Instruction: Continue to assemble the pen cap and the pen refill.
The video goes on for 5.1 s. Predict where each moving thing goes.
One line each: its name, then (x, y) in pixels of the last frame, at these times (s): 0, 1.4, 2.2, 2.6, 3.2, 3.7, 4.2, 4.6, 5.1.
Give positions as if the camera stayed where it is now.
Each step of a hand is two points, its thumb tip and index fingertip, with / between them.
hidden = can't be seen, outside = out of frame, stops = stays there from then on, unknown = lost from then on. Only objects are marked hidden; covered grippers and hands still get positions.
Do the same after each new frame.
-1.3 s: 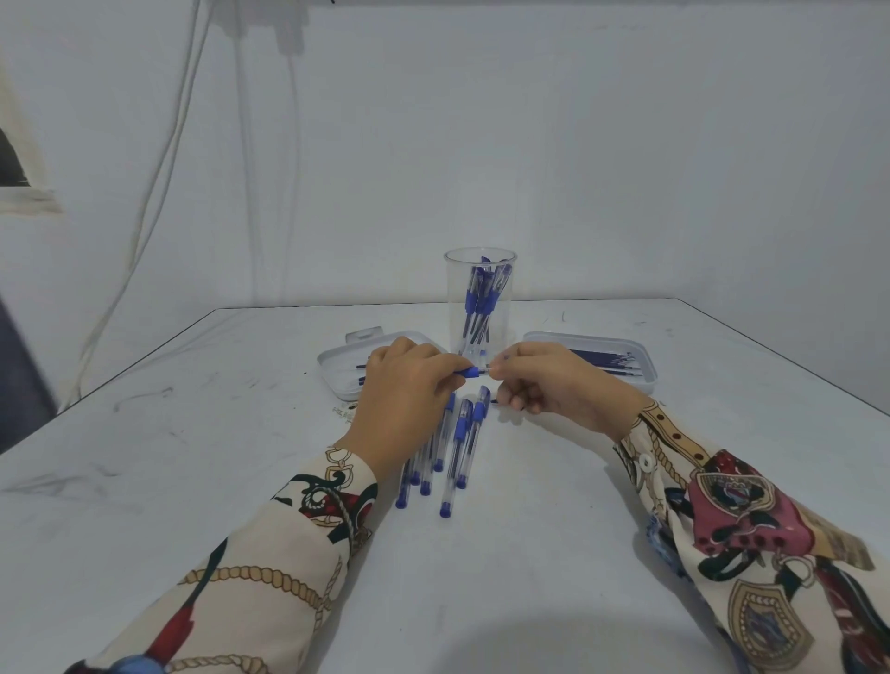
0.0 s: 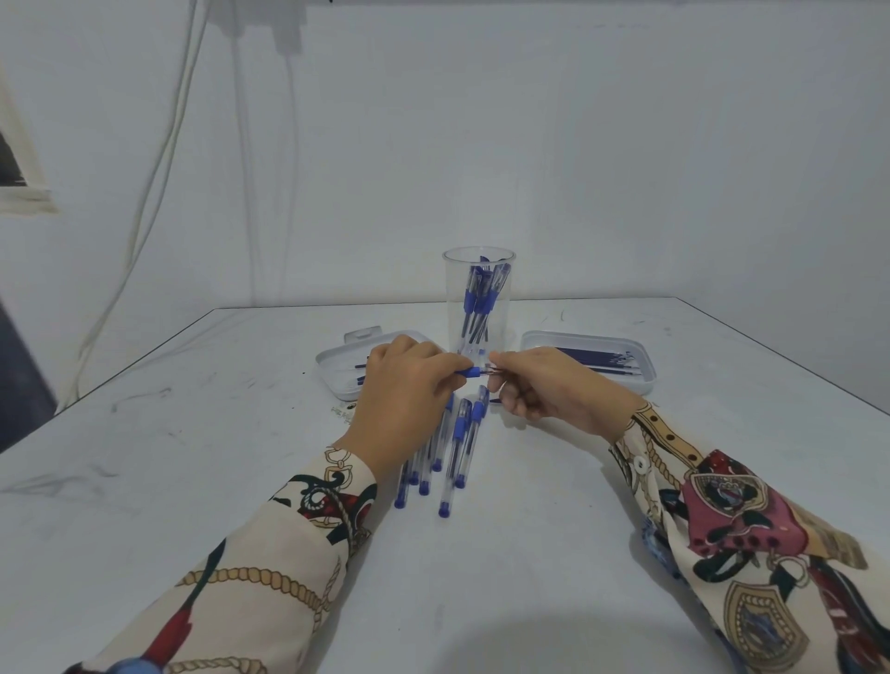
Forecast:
blue ballpoint pen: (424, 374) (421, 367) (418, 373) (421, 380) (421, 409) (420, 416) (420, 418) (421, 416) (418, 407)
blue pen cap: (501, 402) (501, 402) (503, 375) (492, 380) (493, 389) (500, 392) (501, 392) (501, 392) (495, 374)
left hand: (460, 370)/(470, 355) (450, 361)/(458, 348) (450, 367)/(460, 353) (456, 369)/(467, 356) (485, 385)/(487, 368) (494, 386)/(495, 374) (493, 381)/(490, 381) (492, 381)/(489, 381) (486, 372)/(478, 361)
right hand: (488, 355)/(487, 392) (505, 349)/(500, 374) (517, 375)/(507, 374) (500, 379)/(492, 378) (494, 383)/(492, 384) (496, 386)/(495, 387) (494, 386)/(492, 386) (495, 386)/(493, 387) (494, 370)/(489, 372)

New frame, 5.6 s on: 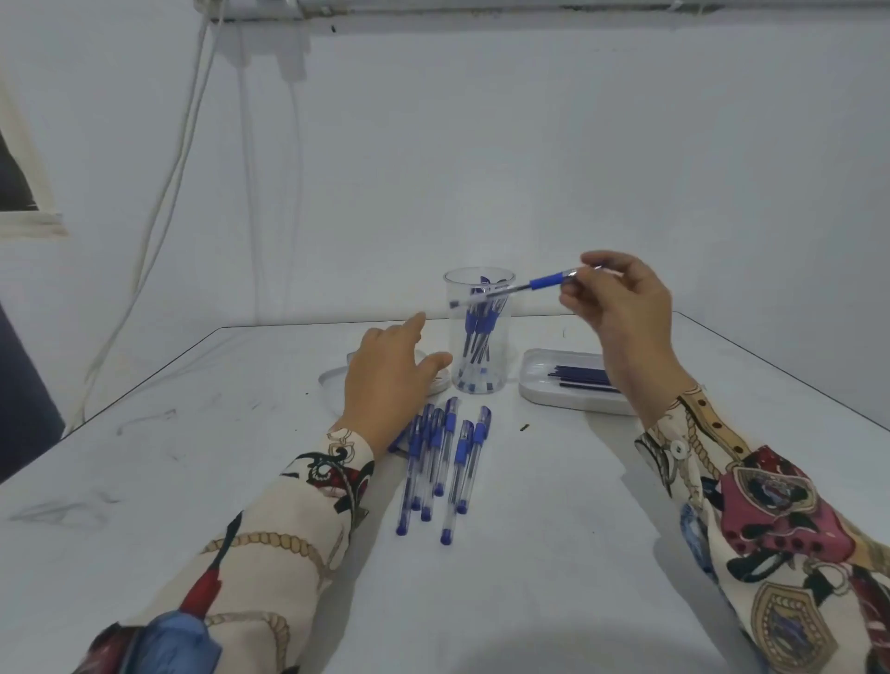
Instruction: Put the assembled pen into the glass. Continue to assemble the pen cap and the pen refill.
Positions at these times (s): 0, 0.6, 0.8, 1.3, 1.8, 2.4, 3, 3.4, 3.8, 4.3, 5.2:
blue ballpoint pen: (523, 286) (498, 281) (480, 325) (484, 333) hidden hidden hidden hidden hidden hidden hidden
blue pen cap: (580, 272) (513, 250) (487, 281) hidden hidden hidden hidden hidden hidden hidden hidden
blue ballpoint pen: (473, 460) (473, 460) (473, 460) (473, 460) (473, 460) (484, 459) (482, 459) (478, 443) (448, 412) (420, 438) (421, 438)
blue pen cap: (484, 417) (484, 417) (484, 417) (484, 417) (484, 417) (503, 418) (506, 421) (512, 408) (513, 397) (498, 411) (502, 409)
left hand: (445, 346)/(420, 306) (487, 308)/(452, 290) (486, 310)/(453, 293) (478, 328)/(443, 308) (455, 399)/(448, 385) (478, 443)/(463, 444) (470, 413)/(471, 418) (482, 391)/(479, 416) (457, 399)/(466, 395) (484, 405)/(484, 394) (490, 407)/(486, 399)
right hand: (579, 273)/(582, 262) (518, 251)/(513, 238) (502, 262)/(489, 267) (516, 286)/(504, 284) (491, 422)/(464, 411) (504, 416)/(488, 415) (507, 421)/(490, 421) (513, 401)/(501, 410) (512, 401)/(496, 393) (495, 415)/(488, 406) (494, 414)/(491, 405)

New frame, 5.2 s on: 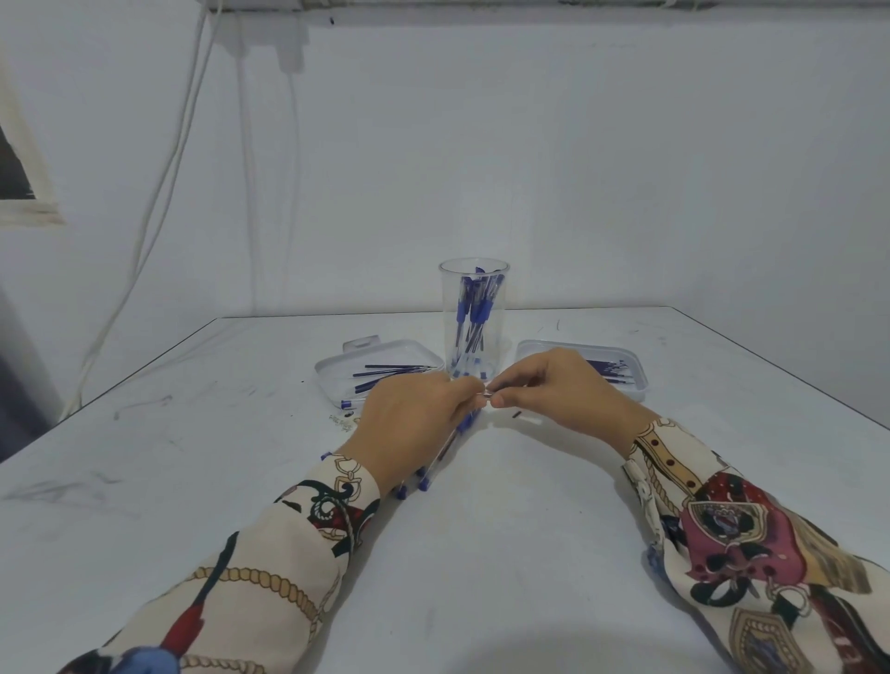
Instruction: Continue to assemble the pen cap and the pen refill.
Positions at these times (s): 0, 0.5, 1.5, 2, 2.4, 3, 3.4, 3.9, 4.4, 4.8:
blue pen cap: (494, 393) (508, 408) hidden hidden hidden (499, 406) stops
small silver pen tip: hidden (473, 385) (487, 394) (490, 390) (487, 388) (486, 388) (491, 387) (504, 408) (501, 416) (502, 419)
left hand: (483, 392)/(478, 385) (455, 373)/(463, 364) (467, 383)/(477, 375) (466, 380)/(473, 371) (468, 378)/(475, 369) (466, 378)/(475, 367) (463, 376)/(471, 365) (453, 374)/(462, 362) stops
right hand: (486, 399)/(483, 390) (520, 408)/(516, 399) (479, 401)/(481, 390) (484, 401)/(484, 383) (481, 398)/(481, 385) (485, 390)/(479, 385) (490, 395)/(488, 383) (507, 404)/(495, 404) (502, 419)/(488, 411) (482, 395)/(479, 374)

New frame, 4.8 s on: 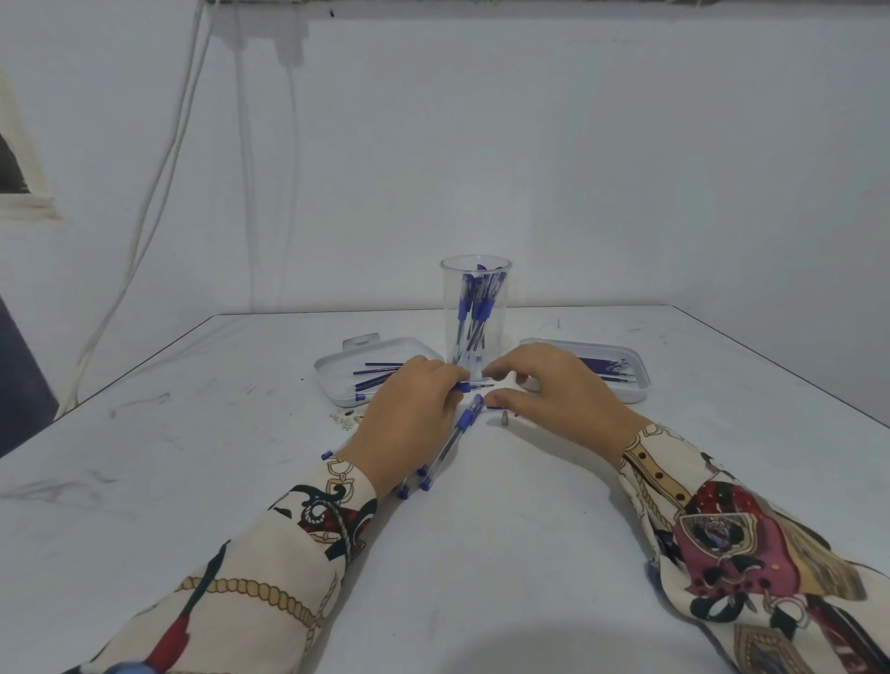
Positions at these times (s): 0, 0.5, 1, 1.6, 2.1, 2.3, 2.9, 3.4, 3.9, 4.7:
blue ballpoint pen: (402, 416) (401, 415) (387, 375) (331, 338) (325, 336) (328, 336) (362, 351) (399, 369) stops
blue ink refill: (481, 385) (489, 386) (508, 373) (420, 363) (389, 363) (390, 363) hidden hidden hidden hidden
left hand: (459, 377)/(470, 362) (456, 378)/(467, 364) (427, 365)/(440, 362) (369, 336)/(384, 333) (360, 336)/(375, 332) (363, 336)/(377, 331) (396, 351)/(410, 345) (433, 373)/(447, 367) (434, 364)/(446, 354) (432, 364)/(442, 356)
right hand: (485, 393)/(481, 373) (493, 388)/(485, 383) (534, 370)/(529, 371) (471, 344)/(461, 349) (424, 354)/(410, 355) (427, 353)/(413, 354) (466, 348)/(460, 353) (563, 372)/(552, 378) (564, 373)/(554, 376) (547, 342)/(535, 350)

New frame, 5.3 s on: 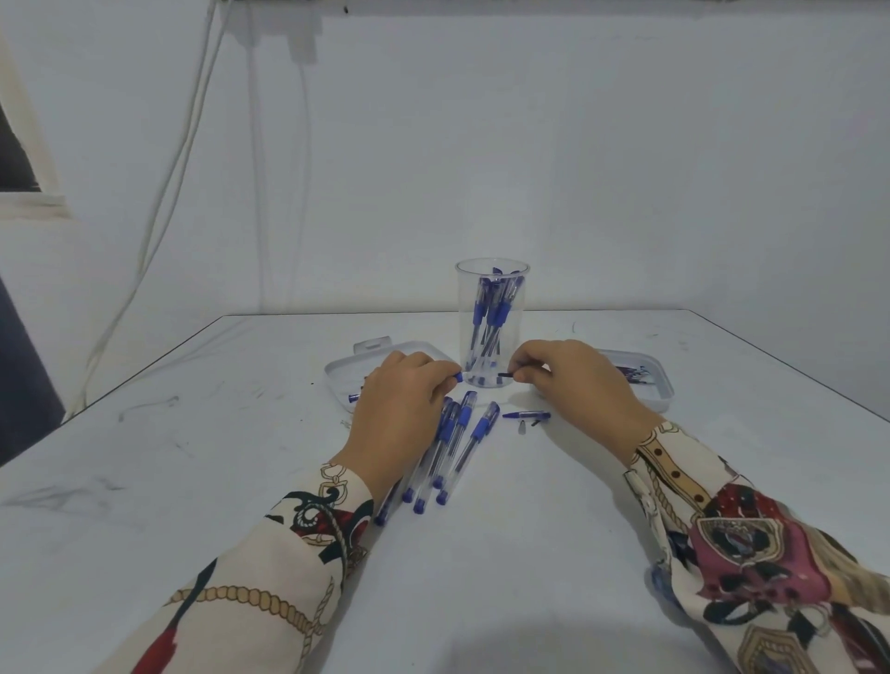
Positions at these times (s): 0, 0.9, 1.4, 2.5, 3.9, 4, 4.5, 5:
blue ballpoint pen: (406, 388) (418, 393) (418, 392) (424, 395) stops
small silver pen tip: (521, 427) (521, 427) (521, 427) (516, 390) (496, 389) stops
blue ink refill: (540, 375) (512, 387) (495, 384) (489, 391) hidden hidden hidden hidden
left hand: (448, 368)/(458, 355) (462, 382)/(473, 368) (457, 377)/(468, 365) (464, 385)/(476, 373) (470, 388)/(482, 374) stops
right hand: (518, 363)/(508, 372) (494, 401)/(475, 358) (516, 380)/(511, 380) (516, 399)/(515, 391) (495, 387)/(498, 392) (499, 390)/(498, 393) (494, 390)/(494, 399) (492, 382)/(495, 399)

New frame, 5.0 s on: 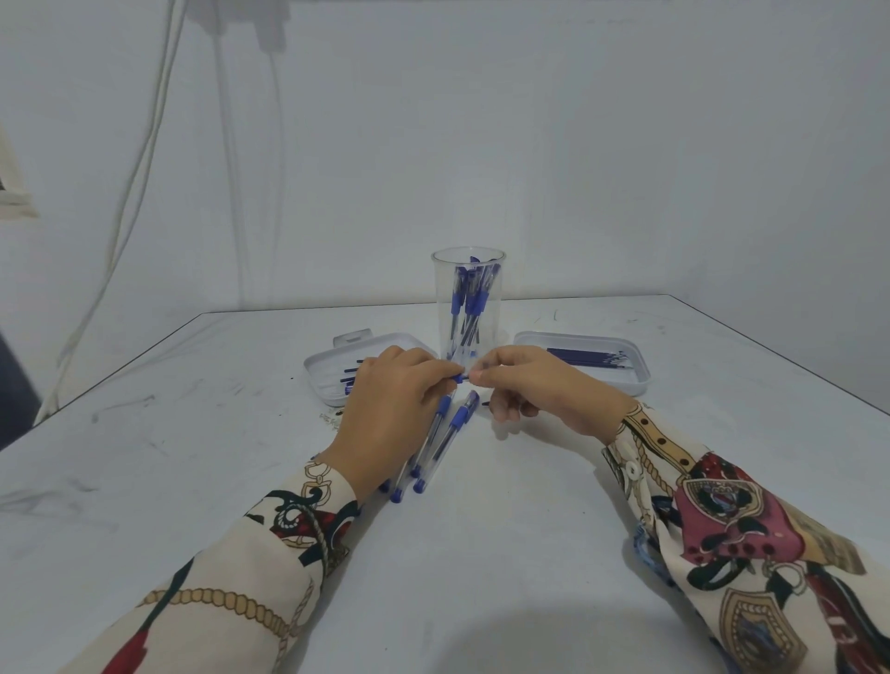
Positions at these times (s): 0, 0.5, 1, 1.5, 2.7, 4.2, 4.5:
blue ballpoint pen: (407, 385) (408, 384) (408, 388) (409, 392) (404, 421) (405, 410) (428, 357)
blue pen cap: (489, 404) (489, 404) (497, 395) (483, 390) (481, 390) (474, 377) (496, 322)
left hand: (447, 377)/(459, 364) (444, 372)/(456, 357) (442, 374)/(454, 360) (442, 375)/(455, 368) (467, 386)/(469, 371) (464, 373)/(463, 363) (432, 356)/(440, 333)
right hand: (468, 370)/(472, 387) (488, 358)/(480, 372) (508, 394)/(497, 394) (491, 379)/(479, 385) (476, 413)/(478, 387) (476, 393)/(475, 379) (502, 328)/(497, 322)

